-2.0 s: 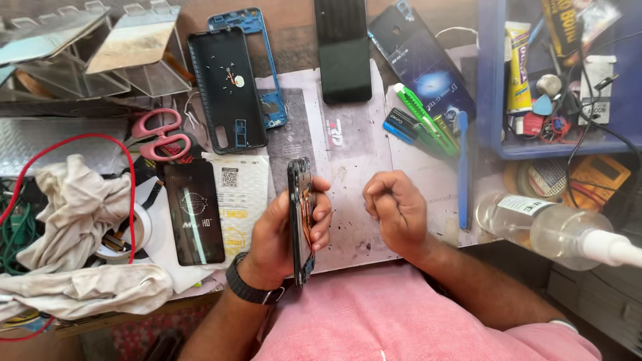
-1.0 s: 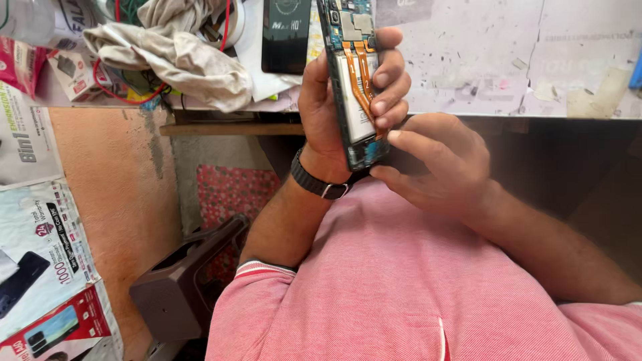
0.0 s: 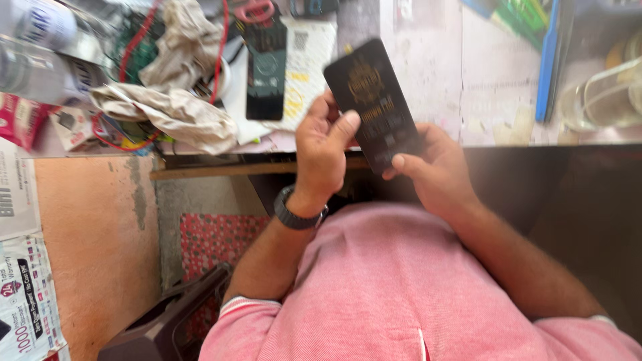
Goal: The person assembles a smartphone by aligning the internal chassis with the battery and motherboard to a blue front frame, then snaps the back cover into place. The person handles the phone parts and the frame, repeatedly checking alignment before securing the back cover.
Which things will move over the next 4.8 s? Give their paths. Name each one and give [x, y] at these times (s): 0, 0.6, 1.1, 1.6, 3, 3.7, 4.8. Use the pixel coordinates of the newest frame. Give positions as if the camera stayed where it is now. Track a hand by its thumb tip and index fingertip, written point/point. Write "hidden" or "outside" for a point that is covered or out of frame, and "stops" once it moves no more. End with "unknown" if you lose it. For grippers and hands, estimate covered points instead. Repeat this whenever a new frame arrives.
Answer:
opened smartphone chassis with screen: [373, 106] [381, 129] [387, 138] [386, 142] [291, 217] [296, 224] [298, 222]
left hand: [352, 117]/[352, 88] [363, 145]/[362, 116] [371, 148]/[370, 120] [379, 150]/[366, 121] [277, 213]/[297, 191] [291, 225]/[300, 197] [298, 225]/[299, 192]
right hand: [396, 158]/[397, 135] [398, 157]/[386, 139] [411, 154]/[386, 146] [403, 154]/[382, 156] [302, 223]/[299, 221] [307, 211]/[306, 213] [312, 211]/[314, 213]

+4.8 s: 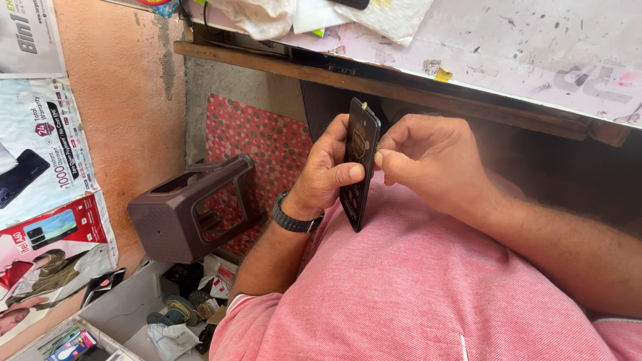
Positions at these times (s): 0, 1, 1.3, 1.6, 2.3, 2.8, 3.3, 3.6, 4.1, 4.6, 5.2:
opened smartphone chassis with screen: [359, 163] [357, 164] [356, 163] [357, 162] [361, 161] [362, 159] [365, 159] [369, 156] [382, 127] [417, 108] [445, 89]
left hand: [360, 169]/[367, 125] [360, 169]/[364, 125] [360, 167]/[364, 124] [361, 165]/[365, 122] [365, 165]/[369, 120] [365, 166]/[370, 122] [369, 166]/[373, 120] [372, 163]/[375, 115] [367, 128]/[368, 84] [388, 120]/[401, 78] [420, 83]/[446, 48]
right hand: [381, 155]/[383, 158] [383, 155]/[383, 158] [381, 154]/[382, 156] [383, 152]/[383, 154] [386, 151]/[388, 151] [394, 149]/[392, 152] [397, 150]/[394, 151] [403, 145]/[401, 147] [403, 167]/[399, 144] [449, 140]/[441, 118] [482, 129]/[473, 105]

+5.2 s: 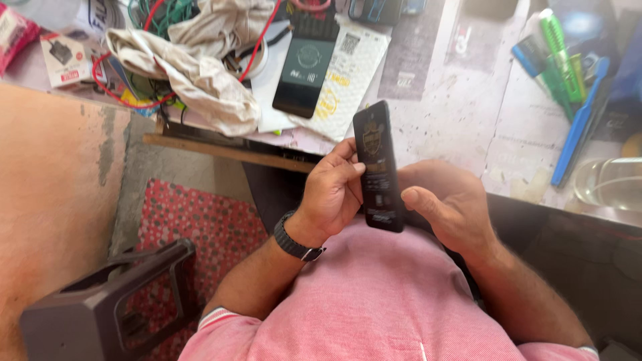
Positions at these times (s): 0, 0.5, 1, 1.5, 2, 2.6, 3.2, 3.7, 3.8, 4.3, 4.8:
opened smartphone chassis with screen: [378, 166] [360, 147] [357, 143] [342, 144] [325, 147] [311, 155] [310, 151] [339, 137] [341, 134] [352, 133] [361, 137]
blue phone frame: [413, 6] [413, 6] [413, 6] [413, 6] [413, 6] outside outside [458, 84] [460, 88] [464, 111] [466, 116]
black phone back cover: [375, 10] [375, 10] [375, 10] outside [389, 55] [352, 49] stops
left hand: [361, 162]/[375, 141] [351, 133]/[375, 107] [347, 131]/[373, 104] [329, 136]/[356, 107] [312, 140]/[338, 108] [296, 148]/[327, 114] [296, 142]/[327, 110] [328, 136]/[360, 110] [331, 132]/[363, 108] [343, 127]/[374, 109] [353, 129]/[383, 109]
right hand: [405, 193]/[397, 177] [485, 62]/[486, 54] outside outside [425, 55]/[436, 61] outside [443, 25]/outside [456, 148]/[504, 94] [457, 150]/[505, 97] [463, 165]/[501, 122] [458, 175]/[490, 130]

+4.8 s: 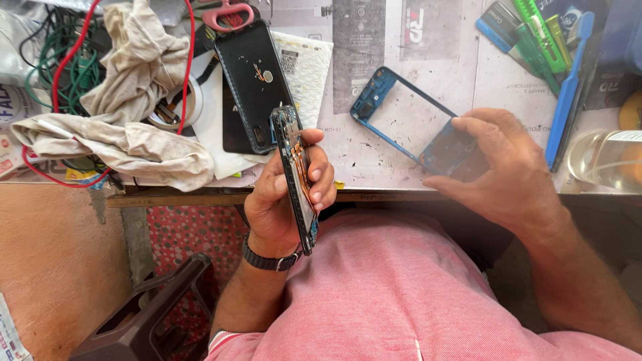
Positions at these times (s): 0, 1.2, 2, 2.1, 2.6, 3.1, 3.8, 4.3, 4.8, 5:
opened smartphone chassis with screen: [295, 180] [299, 168] [298, 165] [302, 164] [293, 161] [309, 153] [311, 152] [290, 183] [267, 197] [263, 201]
blue phone frame: [416, 125] [428, 126] [433, 140] [445, 143] [459, 142] [463, 147] [423, 151] [423, 145] [423, 141] [427, 136]
left hand: [278, 180]/[318, 133] [275, 169]/[327, 129] [243, 136]/[353, 134] [249, 137]/[357, 135] [231, 137]/[344, 129] [252, 117]/[360, 108] [265, 118]/[359, 117] [270, 150]/[316, 145] [245, 172]/[284, 159] [240, 175]/[282, 162]
right hand: [431, 176]/[457, 121] [485, 118]/[482, 112] [474, 143]/[467, 137] [476, 162]/[469, 142] [493, 138]/[497, 136] [505, 98]/[481, 98] [474, 100]/[453, 102] [484, 104]/[471, 107] [485, 105]/[474, 114] [484, 101]/[479, 115]

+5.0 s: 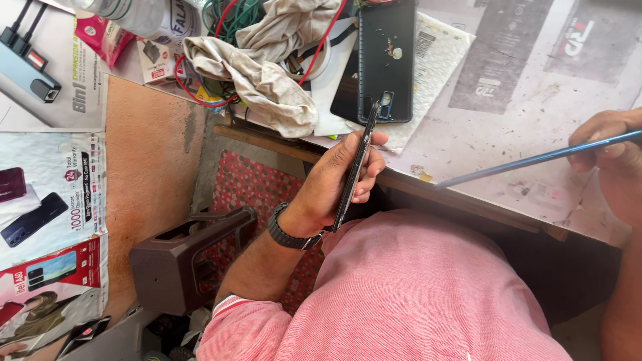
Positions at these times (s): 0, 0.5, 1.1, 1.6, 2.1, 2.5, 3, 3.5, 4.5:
opened smartphone chassis with screen: [356, 167] [343, 166] [327, 163] [325, 160] [326, 160] [334, 161] [344, 166] [370, 171] [353, 181]
blue phone frame: [542, 157] [540, 157] [546, 156] [553, 156] [553, 157] [518, 164] [492, 160] [498, 145] [509, 145]
left hand: [349, 136]/[384, 140] [331, 136]/[370, 139] [309, 132]/[354, 130] [307, 131]/[352, 127] [312, 132]/[353, 127] [320, 132]/[361, 128] [331, 130]/[380, 131] [363, 139]/[399, 142] [329, 148]/[408, 172]
right hand: [603, 147]/[588, 161] [601, 141]/[594, 160] [605, 145]/[596, 153] [610, 148]/[601, 146] [606, 155]/[607, 146] [574, 164]/[582, 149] [561, 182]/[566, 151] [558, 165]/[569, 133] [558, 197]/[575, 143]

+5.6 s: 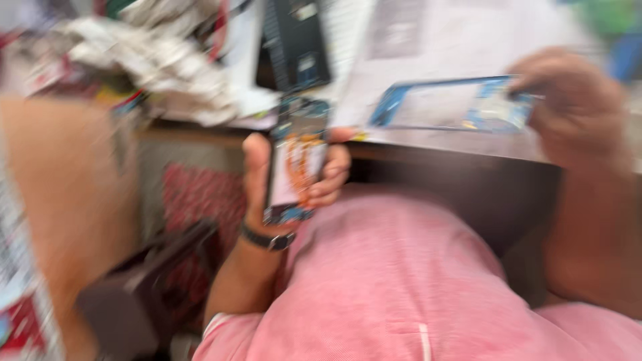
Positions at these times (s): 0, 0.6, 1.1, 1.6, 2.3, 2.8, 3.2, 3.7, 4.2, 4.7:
opened smartphone chassis with screen: [297, 160] [337, 132] [363, 130] [373, 136] [382, 125] [376, 124] [370, 124] [360, 123] [329, 131] [318, 131]
blue phone frame: [451, 105] [470, 84] [395, 128] [394, 126] [388, 110] [388, 105] [392, 99] [386, 100] [402, 92] [415, 90]
left hand: [239, 141]/[344, 140] [298, 96]/[392, 94] [334, 89]/[417, 106] [348, 97]/[417, 108] [362, 96]/[398, 85] [350, 96]/[391, 83] [341, 94]/[385, 82] [327, 98]/[371, 79] [292, 109]/[334, 93] [284, 107]/[332, 88]
right hand: [520, 110]/[524, 90] [562, 58]/[551, 51] [454, 81]/[444, 87] [417, 86]/[411, 63] [386, 174]/[403, 145] [399, 159]/[400, 153] [405, 158]/[411, 152] [407, 156]/[415, 149] [426, 145]/[433, 142] [461, 126]/[449, 133]

